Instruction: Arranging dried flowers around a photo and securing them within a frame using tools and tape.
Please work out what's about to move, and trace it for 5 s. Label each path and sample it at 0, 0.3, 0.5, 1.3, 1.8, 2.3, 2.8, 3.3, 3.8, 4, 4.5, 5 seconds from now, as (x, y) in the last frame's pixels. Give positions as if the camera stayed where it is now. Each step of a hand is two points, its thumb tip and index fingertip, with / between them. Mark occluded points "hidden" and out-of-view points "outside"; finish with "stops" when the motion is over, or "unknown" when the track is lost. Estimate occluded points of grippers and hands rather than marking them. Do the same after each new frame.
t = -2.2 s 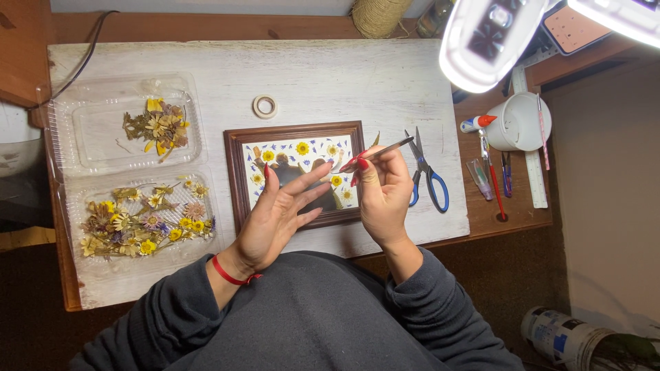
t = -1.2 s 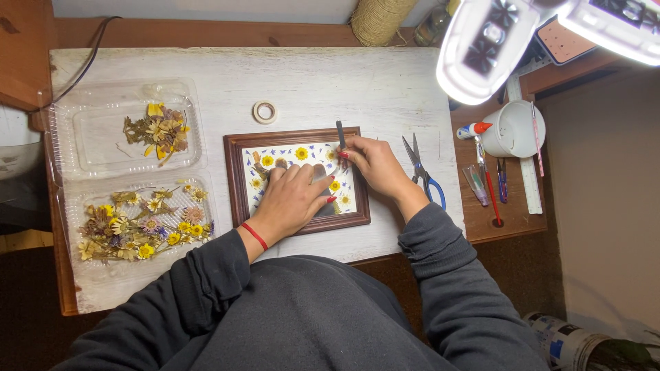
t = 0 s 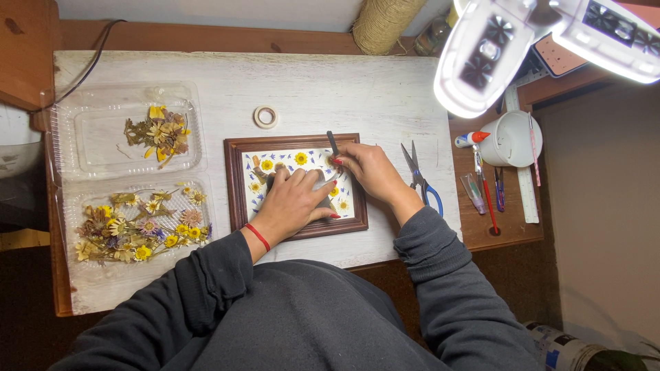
metal tweezers: (335, 150) (335, 151) (334, 151) (331, 151) (328, 151) (328, 151) (328, 152) (333, 155) (340, 158) (340, 159) (341, 163) (413, 135)
right hand: (338, 159)/(336, 153) (338, 160)/(335, 153) (338, 159)/(335, 152) (337, 161)/(332, 151) (335, 161)/(331, 151) (334, 160)/(330, 150) (333, 162)/(329, 152) (336, 164)/(337, 157) (341, 166)/(343, 160) (340, 166)/(343, 161) (342, 171)/(345, 166) (405, 142)/(404, 139)

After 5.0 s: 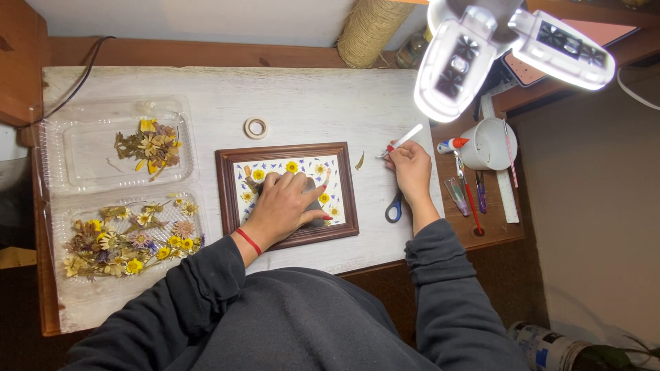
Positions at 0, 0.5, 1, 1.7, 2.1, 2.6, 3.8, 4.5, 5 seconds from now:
metal tweezers: (400, 142) (386, 146) (392, 152) (361, 173) (359, 173) (358, 172) (371, 173) (335, 194) (331, 197)
small dried leaf: (360, 161) (362, 161) (363, 161) (333, 180) (332, 181) (331, 181) (331, 181) hidden hidden
left hand: (325, 217)/(321, 190) (320, 215)/(316, 186) (317, 215)/(313, 189) (324, 220)/(324, 187) (326, 225)/(327, 188) (326, 227)/(326, 190) (326, 226)/(325, 190) (316, 228)/(311, 194) (308, 246)/(303, 205)
right hand: (393, 149)/(392, 146) (377, 152)/(375, 152) (383, 158)/(381, 154) (352, 179)/(354, 176) (350, 179)/(352, 176) (348, 179)/(351, 175) (362, 176)/(362, 173) (337, 199)/(339, 198) (332, 203)/(334, 198)

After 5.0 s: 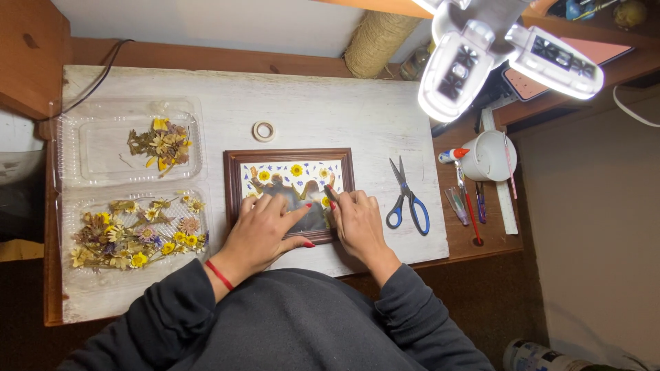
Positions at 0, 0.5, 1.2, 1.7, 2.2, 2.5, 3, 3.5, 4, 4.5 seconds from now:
metal tweezers: (333, 199) (329, 201) (336, 191) (339, 184) (372, 186) (374, 191) (375, 193) (372, 192) (372, 217) (372, 217)
roll of white tape: (263, 131) (263, 131) (263, 131) (263, 131) (263, 131) (263, 131) (267, 126) (287, 179) (299, 258) (298, 299)
left hand: (309, 244)/(306, 205) (280, 246)/(274, 208) (274, 242)/(269, 208) (279, 242)/(272, 206) (258, 179)/(259, 163) (258, 143)/(268, 129) (261, 133)/(268, 127) (282, 192)/(279, 167) (289, 262)/(302, 237) (301, 310)/(306, 281)
right hand: (334, 204)/(336, 199) (331, 210)/(334, 203) (337, 200)/(341, 199) (339, 192)/(344, 194) (369, 187)/(364, 181) (371, 193)/(370, 194) (372, 195)/(372, 195) (372, 191)/(380, 185) (299, 277)/(308, 234) (302, 309)/(312, 259)

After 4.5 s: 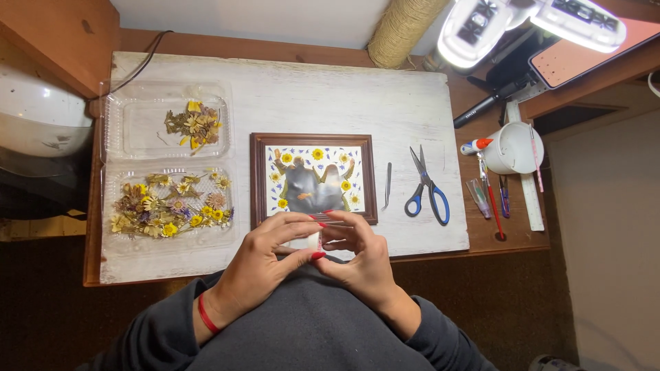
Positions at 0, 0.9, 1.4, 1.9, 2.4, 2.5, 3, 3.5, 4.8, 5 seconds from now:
roll of white tape: (312, 240) (314, 231) (312, 236) (311, 243) (321, 228) (318, 229) (319, 221) (324, 221) (326, 229) (325, 228)
left hand: (314, 254)/(321, 227) (306, 234)/(309, 234) (314, 245)/(313, 250) (302, 237)/(314, 246) (315, 250)/(316, 216) (315, 247)/(316, 218) (311, 241)/(313, 233) (320, 245)/(321, 236) (310, 246)/(322, 234) (312, 246)/(321, 232)
right hand: (315, 259)/(327, 212) (315, 243)/(321, 218) (310, 255)/(317, 224) (323, 249)/(318, 231) (330, 233)/(328, 222) (329, 234)/(325, 223) (336, 235)/(340, 217) (338, 239)/(338, 231) (327, 252)/(333, 218) (327, 251)/(341, 220)

